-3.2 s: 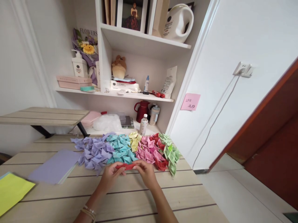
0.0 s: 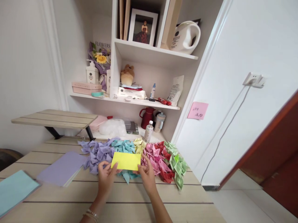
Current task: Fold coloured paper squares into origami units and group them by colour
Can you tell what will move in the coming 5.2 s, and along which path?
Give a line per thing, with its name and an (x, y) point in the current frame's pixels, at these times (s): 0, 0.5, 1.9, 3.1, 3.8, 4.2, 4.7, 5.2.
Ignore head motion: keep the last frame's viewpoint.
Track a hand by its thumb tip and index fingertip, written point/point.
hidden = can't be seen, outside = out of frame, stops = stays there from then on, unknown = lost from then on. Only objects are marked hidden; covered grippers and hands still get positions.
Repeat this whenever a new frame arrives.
yellow paper square: (126, 161) (124, 158) (134, 167) (130, 163) (129, 169) (128, 170) (130, 173) (130, 182)
left hand: (118, 164)/(112, 161) (122, 166)/(121, 157) (127, 173)/(130, 169) (126, 174)/(125, 170) (124, 168)/(123, 164) (124, 169)/(124, 163) (125, 170)/(125, 167) unknown
right hand: (139, 165)/(140, 157) (131, 177)/(129, 165) (135, 171)/(136, 169) (133, 176)/(133, 174) (135, 171)/(131, 167) (133, 172)/(129, 168) (131, 175)/(131, 166) (135, 177)/(130, 172)

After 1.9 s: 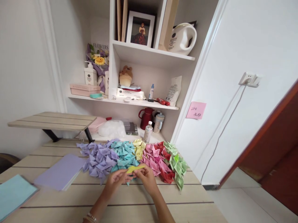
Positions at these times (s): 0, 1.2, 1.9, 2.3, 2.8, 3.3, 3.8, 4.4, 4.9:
yellow paper square: (134, 168) (130, 165) (129, 170) (128, 171) (130, 174) (130, 184) (133, 185) (130, 176) (132, 174)
left hand: (127, 174)/(129, 171) (126, 175)/(125, 171) (124, 170)/(123, 165) (124, 170)/(124, 165) (125, 171)/(125, 169) unknown
right hand: (135, 172)/(136, 170) (133, 177)/(133, 176) (135, 172)/(131, 169) (133, 173)/(129, 169) (131, 176)/(130, 167) (135, 178)/(130, 174) (133, 180)/(128, 178) (136, 177)/(135, 174) (138, 169)/(138, 171)

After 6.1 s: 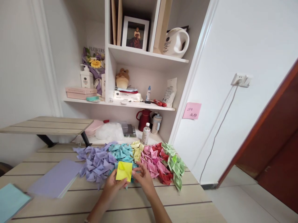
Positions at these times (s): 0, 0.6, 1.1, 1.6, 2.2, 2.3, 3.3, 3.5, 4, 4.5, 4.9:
yellow paper square: (124, 171) (128, 172) (128, 173) (124, 175) (127, 181) (127, 182) (129, 179) (127, 183) (127, 177) stops
left hand: (128, 179)/(124, 172) (125, 177)/(124, 172) (124, 176)/(123, 174) (123, 176)/(121, 174) (127, 179)/(125, 176) (126, 178)/(123, 179) (125, 177)/(124, 172) (125, 178)/(125, 172) (122, 174)/(123, 172) (124, 181)/(122, 170) (121, 176)/(121, 175)
right hand: (133, 173)/(136, 164) (133, 174)/(131, 172) (134, 174)/(132, 174) (131, 176)/(130, 177) (131, 176)/(133, 172) (132, 176)/(132, 171) (133, 176)/(131, 174) (135, 176)/(130, 176) (135, 177)/(132, 173) stops

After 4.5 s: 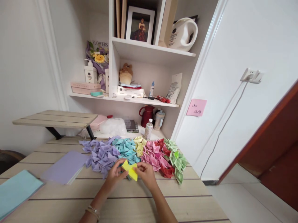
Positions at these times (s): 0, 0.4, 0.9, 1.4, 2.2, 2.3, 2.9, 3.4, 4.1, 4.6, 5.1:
yellow paper square: (130, 170) (131, 168) (131, 167) (129, 165) (131, 170) (131, 170) (130, 171) (136, 176) (134, 178) (131, 169) (130, 168)
left hand: (128, 172)/(126, 162) (125, 167)/(125, 166) (126, 174)/(129, 164) (126, 166)/(125, 161) (118, 165)/(120, 167) (119, 165)/(120, 166) (123, 167)/(125, 163) (129, 185)/(134, 174) (132, 186)/(128, 179) (128, 170)/(126, 167) (127, 168)/(127, 167)
right hand: (134, 169)/(134, 168) (135, 166)/(136, 167) (137, 168)/(136, 164) (139, 163)/(139, 165) (145, 164)/(143, 165) (144, 166)/(141, 166) (140, 166)/(139, 163) (145, 160)/(146, 153) (138, 166)/(137, 160) (140, 164)/(140, 158) (139, 163)/(140, 157)

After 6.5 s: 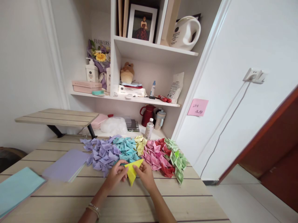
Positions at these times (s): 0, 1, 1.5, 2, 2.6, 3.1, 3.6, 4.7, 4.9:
yellow paper square: (133, 170) (131, 170) (134, 176) (130, 176) (133, 169) (131, 167) (131, 165) (128, 169) (129, 169)
left hand: (129, 168)/(128, 168) (128, 168)/(128, 169) (129, 168)/(130, 171) (128, 168)/(128, 167) (128, 169)/(128, 169) (129, 173)/(129, 162) (129, 170)/(128, 168) (126, 165)/(125, 174) (126, 165)/(126, 171)
right hand: (135, 166)/(134, 164) (135, 172)/(132, 165) (133, 173)/(131, 164) (133, 176)/(132, 172) (139, 164)/(138, 163) (135, 171)/(135, 162) (136, 169)/(136, 156) (136, 169)/(132, 168) (135, 171)/(132, 169)

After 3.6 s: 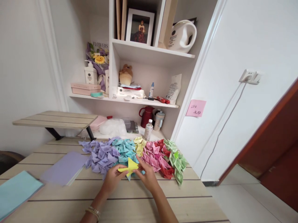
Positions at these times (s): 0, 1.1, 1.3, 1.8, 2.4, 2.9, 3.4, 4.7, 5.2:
left hand: (128, 172)/(127, 170) (125, 167)/(124, 176) (125, 167)/(125, 173) (127, 170)/(127, 163) (127, 170)/(127, 161) (127, 169)/(127, 161) (128, 171)/(127, 165) (129, 171)/(131, 166) (128, 170)/(130, 167)
right hand: (135, 171)/(135, 157) (135, 171)/(131, 170) (134, 172)/(131, 171) (133, 172)/(131, 168) (134, 170)/(133, 164) (134, 172)/(132, 164) (132, 172)/(129, 167) (135, 167)/(133, 165) (135, 173)/(134, 168)

